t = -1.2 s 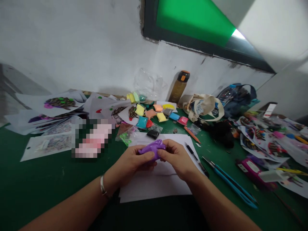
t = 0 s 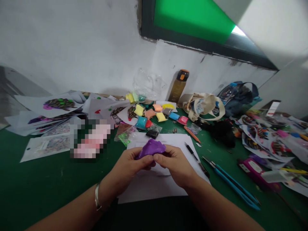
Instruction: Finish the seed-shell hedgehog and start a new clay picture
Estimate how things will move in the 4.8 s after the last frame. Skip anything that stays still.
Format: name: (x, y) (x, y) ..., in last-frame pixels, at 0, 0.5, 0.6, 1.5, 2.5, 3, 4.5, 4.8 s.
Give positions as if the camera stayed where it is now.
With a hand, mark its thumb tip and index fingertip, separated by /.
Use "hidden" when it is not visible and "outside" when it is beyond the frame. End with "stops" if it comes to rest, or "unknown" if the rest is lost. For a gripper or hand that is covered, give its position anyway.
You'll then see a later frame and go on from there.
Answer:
purple clay in a clear bag: (152, 149) (152, 148) (149, 144) (138, 137) (128, 139) stops
black pen: (197, 159) (197, 159) (193, 158) (173, 150) (176, 143) (178, 142) (172, 150) (172, 151)
left hand: (156, 156)/(156, 157) (155, 154)/(157, 156) (151, 149)/(153, 152) (137, 142)/(136, 132) (157, 172)/(160, 166) (155, 169)/(157, 159) (150, 172)/(150, 149) (151, 172)/(150, 150)
right hand: (155, 156)/(153, 156) (157, 154)/(155, 156) (168, 147)/(165, 143) (172, 145)/(171, 135) (164, 145)/(164, 144) (167, 146)/(168, 149) (161, 154)/(160, 154) (160, 155)/(159, 154)

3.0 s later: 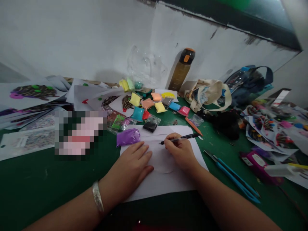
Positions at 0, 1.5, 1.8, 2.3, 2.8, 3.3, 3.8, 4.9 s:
black pen: (179, 139) (172, 148) (171, 149) (171, 148) (169, 148) (172, 145) (180, 140) (180, 149)
left hand: (152, 167)/(154, 155) (147, 169)/(146, 144) stops
right hand: (165, 141)/(166, 144) (159, 150)/(157, 150) (157, 151)/(156, 150) (157, 150)/(156, 148) (156, 151)/(154, 150) (159, 146)/(158, 147) (168, 141)/(167, 144) (166, 151)/(164, 150)

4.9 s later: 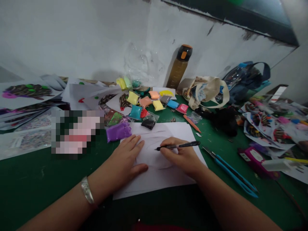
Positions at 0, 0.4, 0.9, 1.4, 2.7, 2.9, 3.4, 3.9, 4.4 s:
black pen: (178, 146) (170, 151) (174, 145) (182, 136) (187, 129) (187, 134) (168, 158) stops
right hand: (164, 148)/(162, 147) (157, 154)/(154, 152) (164, 154)/(162, 156) (176, 145)/(175, 147) (178, 135)/(179, 139) (173, 137)/(172, 139) (157, 154)/(150, 149) (157, 153)/(151, 153) (156, 153)/(150, 154)

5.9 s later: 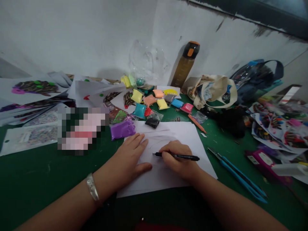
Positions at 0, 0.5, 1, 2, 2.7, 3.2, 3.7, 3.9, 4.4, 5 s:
black pen: (176, 156) (188, 147) (191, 161) (197, 155) (198, 154) (200, 152) (201, 152) (199, 154) (192, 160) (189, 161)
right hand: (165, 153)/(159, 157) (175, 144)/(170, 139) (176, 158)/(173, 160) (184, 153)/(182, 158) (185, 154)/(184, 158) (185, 151)/(184, 156) (187, 153)/(187, 159) (185, 155)/(186, 160) (179, 157)/(175, 159) (176, 159)/(173, 162)

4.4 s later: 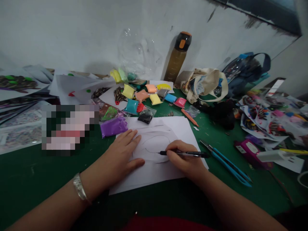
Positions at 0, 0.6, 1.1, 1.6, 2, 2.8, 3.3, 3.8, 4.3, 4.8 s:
purple clay in a clear bag: (114, 126) (114, 126) (114, 126) (114, 126) (114, 126) (114, 126) (114, 126) (114, 126) (116, 123) (120, 119)
black pen: (183, 153) (180, 155) (181, 154) (180, 155) (180, 154) (185, 143) (179, 151) (180, 132) stops
left hand: (143, 160)/(142, 137) (143, 160)/(142, 137) (143, 160)/(142, 137) (143, 160)/(142, 137) (143, 160)/(142, 137) (142, 160)/(141, 137) (143, 162)/(143, 138) (136, 152)/(143, 140) (116, 133)/(118, 120) (126, 133)/(121, 112)
right hand: (171, 152)/(167, 154) (168, 153)/(166, 157) (168, 154)/(166, 158) (168, 155)/(166, 159) (168, 154)/(165, 158) (188, 141)/(175, 131) (181, 138)/(171, 130) (154, 159)/(151, 162) (166, 144)/(159, 146) (167, 141)/(158, 138)

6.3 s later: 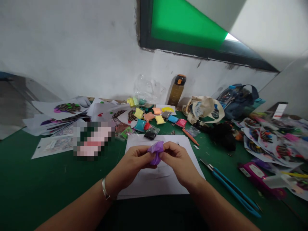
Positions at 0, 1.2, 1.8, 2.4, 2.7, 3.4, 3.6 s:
left hand: (158, 152)/(161, 153) (151, 155)/(155, 155) (154, 158)/(159, 153) (157, 157)/(155, 158) (158, 157)/(157, 158) (156, 149)/(154, 150) (155, 149)/(155, 147)
right hand: (159, 153)/(159, 152) (165, 146)/(158, 146) (162, 150)/(160, 148) (160, 152)/(156, 149) (160, 160)/(160, 152) (158, 156)/(161, 152) (162, 150)/(160, 143)

